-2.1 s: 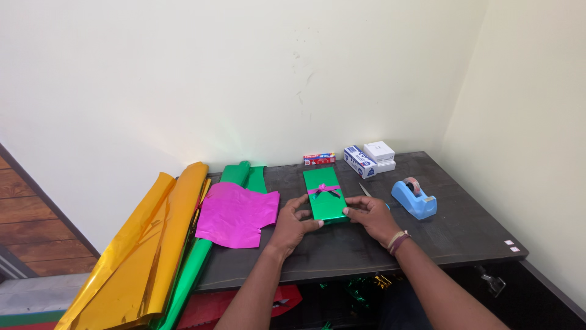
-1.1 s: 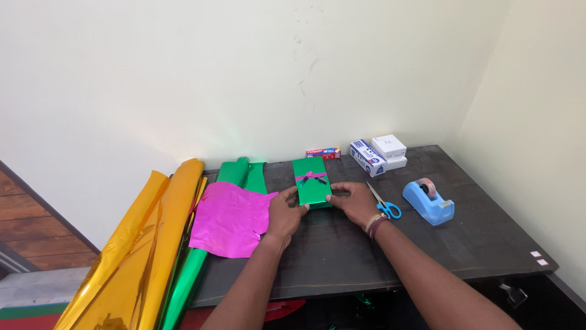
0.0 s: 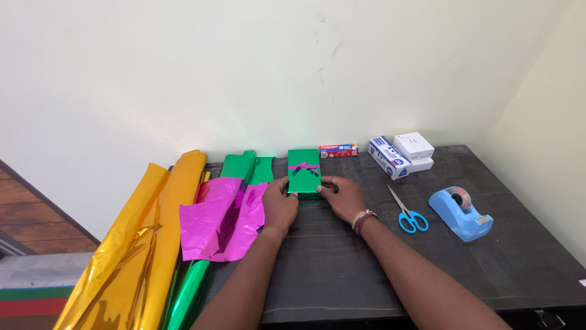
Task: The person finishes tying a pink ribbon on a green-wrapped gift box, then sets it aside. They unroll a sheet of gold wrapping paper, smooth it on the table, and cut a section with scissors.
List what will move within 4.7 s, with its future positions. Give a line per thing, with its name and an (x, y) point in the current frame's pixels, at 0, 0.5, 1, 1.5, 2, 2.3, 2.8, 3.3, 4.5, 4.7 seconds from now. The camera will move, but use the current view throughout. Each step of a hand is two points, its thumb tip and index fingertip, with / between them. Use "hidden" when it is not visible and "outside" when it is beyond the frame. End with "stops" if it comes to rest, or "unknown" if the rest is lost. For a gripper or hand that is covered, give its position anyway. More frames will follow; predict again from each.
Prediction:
pink foil paper sheet: (223, 220) (223, 220) (223, 220) (223, 220) (223, 220) (223, 220) (225, 226) (249, 216) (258, 190) (264, 198)
left hand: (295, 192)/(288, 176) (292, 189)/(287, 178) (300, 194)/(290, 179) (313, 208)/(303, 193) (320, 221)/(317, 207) (312, 212)/(309, 204) (284, 221)/(264, 219) (290, 217)/(291, 214) (265, 220)/(250, 194) (242, 208)/(219, 191)
right hand: (318, 188)/(322, 178) (313, 194)/(318, 172) (332, 207)/(336, 188) (349, 217)/(351, 206) (356, 221)/(358, 212) stops

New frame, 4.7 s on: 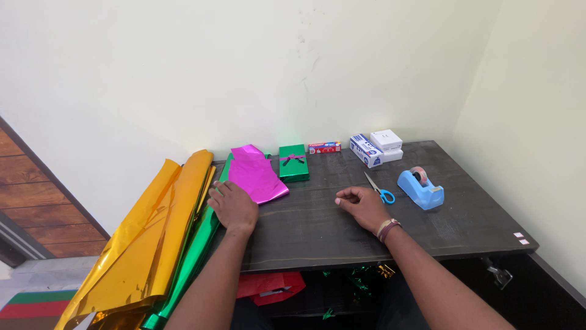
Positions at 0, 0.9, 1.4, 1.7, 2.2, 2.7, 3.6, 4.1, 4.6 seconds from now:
gold wrapping paper roll: (150, 237) (150, 237) (150, 237) (150, 237) (151, 238) (152, 238) (149, 237) (144, 243) (137, 248)
left hand: (241, 194)/(221, 180) (229, 198)/(210, 183) (232, 200)/(211, 185) (237, 192)/(211, 187) (203, 204)/(195, 202) (198, 208)/(195, 207) (203, 208)/(178, 210) (196, 215)/(185, 216) (181, 215)/(182, 218)
right hand: (338, 202)/(339, 198) (337, 202)/(339, 198) (337, 202)/(338, 197) (337, 202)/(339, 198) (337, 202)/(339, 198) (337, 201)/(339, 197) (338, 201)/(339, 196) (325, 198)/(328, 197) (269, 218)/(269, 214)

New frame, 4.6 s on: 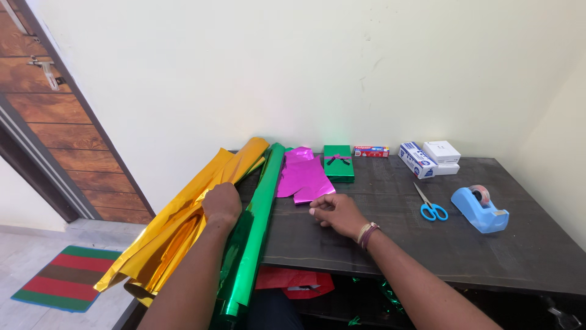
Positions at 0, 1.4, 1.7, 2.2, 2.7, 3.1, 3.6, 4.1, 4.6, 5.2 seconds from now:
gold wrapping paper roll: (188, 218) (345, 146) (327, 175) (329, 210) (350, 218) (349, 220) (343, 227) (344, 226) (344, 224) (352, 227)
left hand: (229, 195)/(230, 197) (326, 134)/(337, 136) (298, 143)/(309, 141) (293, 172)/(304, 174) (326, 177)/(312, 167) (331, 209)/(334, 191) (330, 200)/(301, 202) (326, 208)/(311, 197) (310, 194)/(305, 191) (315, 177)/(314, 183)
right hand: (313, 211)/(314, 208) (349, 192)/(359, 170) (348, 197)/(364, 172) (364, 192)/(370, 171) (387, 195)/(388, 177) (404, 196)/(405, 177) (422, 195)/(422, 173) (421, 197)/(422, 174) (428, 195)/(430, 170) (408, 186)/(410, 172)

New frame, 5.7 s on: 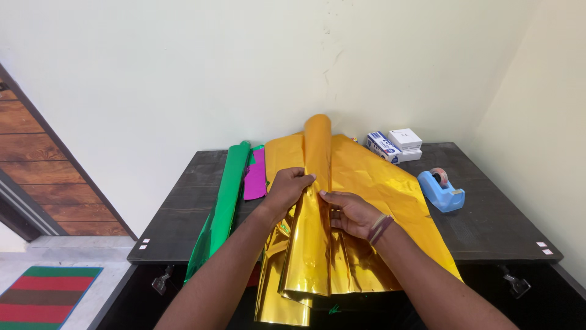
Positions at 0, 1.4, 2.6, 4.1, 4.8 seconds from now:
gold wrapping paper roll: (330, 218) (314, 221) (316, 224) stops
left hand: (310, 175)/(314, 180) (219, 189)/(212, 180) (334, 191)/(321, 185) (307, 192)/(301, 189) (282, 184)/(286, 178)
right hand: (323, 192)/(316, 197) (356, 193)/(351, 195) (334, 182)/(326, 184) (320, 206)/(312, 200) (335, 196)/(336, 188)

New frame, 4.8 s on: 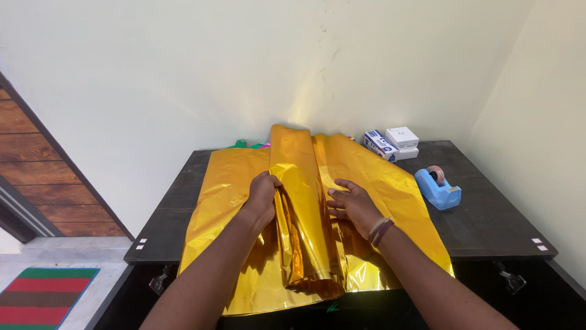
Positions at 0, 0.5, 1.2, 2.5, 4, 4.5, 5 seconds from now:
left hand: (279, 181)/(283, 175) (288, 164)/(290, 164) (271, 145)/(286, 150) (364, 226)/(359, 203) (274, 179)/(261, 167) (234, 188)/(210, 173) (215, 188)/(202, 188)
right hand: (332, 192)/(333, 184) (347, 174)/(333, 176) (345, 175)/(339, 166) (388, 191)/(390, 186) (335, 185)/(321, 182) (308, 226)/(302, 208) (311, 227)/(307, 212)

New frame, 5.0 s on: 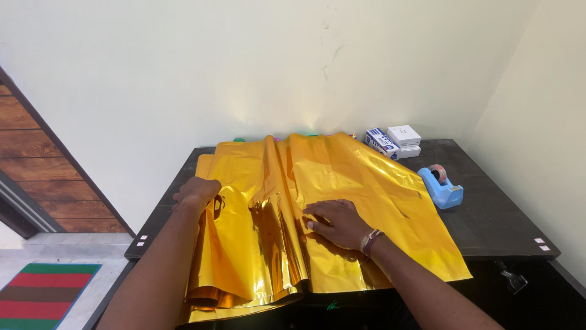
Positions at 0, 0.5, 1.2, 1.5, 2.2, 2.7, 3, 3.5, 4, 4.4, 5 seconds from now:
gold wrapping paper roll: (309, 218) (311, 219) (300, 222) (300, 223) (311, 219) (315, 216) (321, 216) (323, 213) (325, 213) stops
left hand: (215, 187)/(201, 187) (204, 187)/(201, 193) (190, 188)/(166, 183) (193, 175)/(171, 172) (227, 147)/(209, 131) (268, 158)/(262, 154) (294, 170)/(288, 171) (290, 171)/(289, 163) (289, 188)/(272, 181) (298, 184)/(284, 182) (333, 195)/(313, 196)
right hand: (311, 225)/(307, 211) (324, 224)/(320, 214) (331, 218)/(330, 204) (333, 217)/(333, 206) (334, 216)/(334, 206) (334, 215)/(334, 205) (334, 214)/(334, 205) (335, 211)/(334, 203) (327, 224)/(321, 206) (327, 218)/(323, 207) (329, 223)/(326, 215)

